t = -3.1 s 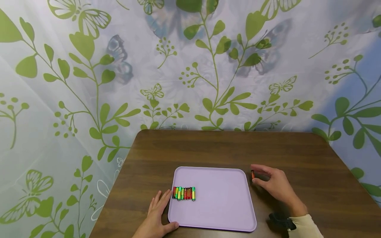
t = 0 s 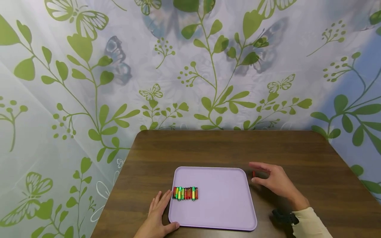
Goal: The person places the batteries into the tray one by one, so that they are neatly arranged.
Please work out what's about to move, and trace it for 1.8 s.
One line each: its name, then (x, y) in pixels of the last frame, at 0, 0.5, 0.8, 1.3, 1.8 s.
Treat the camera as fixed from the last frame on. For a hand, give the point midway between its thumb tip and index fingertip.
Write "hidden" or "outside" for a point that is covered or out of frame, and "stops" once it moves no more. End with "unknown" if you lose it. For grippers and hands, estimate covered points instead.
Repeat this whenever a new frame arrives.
red and black battery: (254, 175) (254, 175) (253, 175) (227, 181) (203, 191)
right hand: (253, 173) (256, 174) (255, 174) (229, 182) (206, 191)

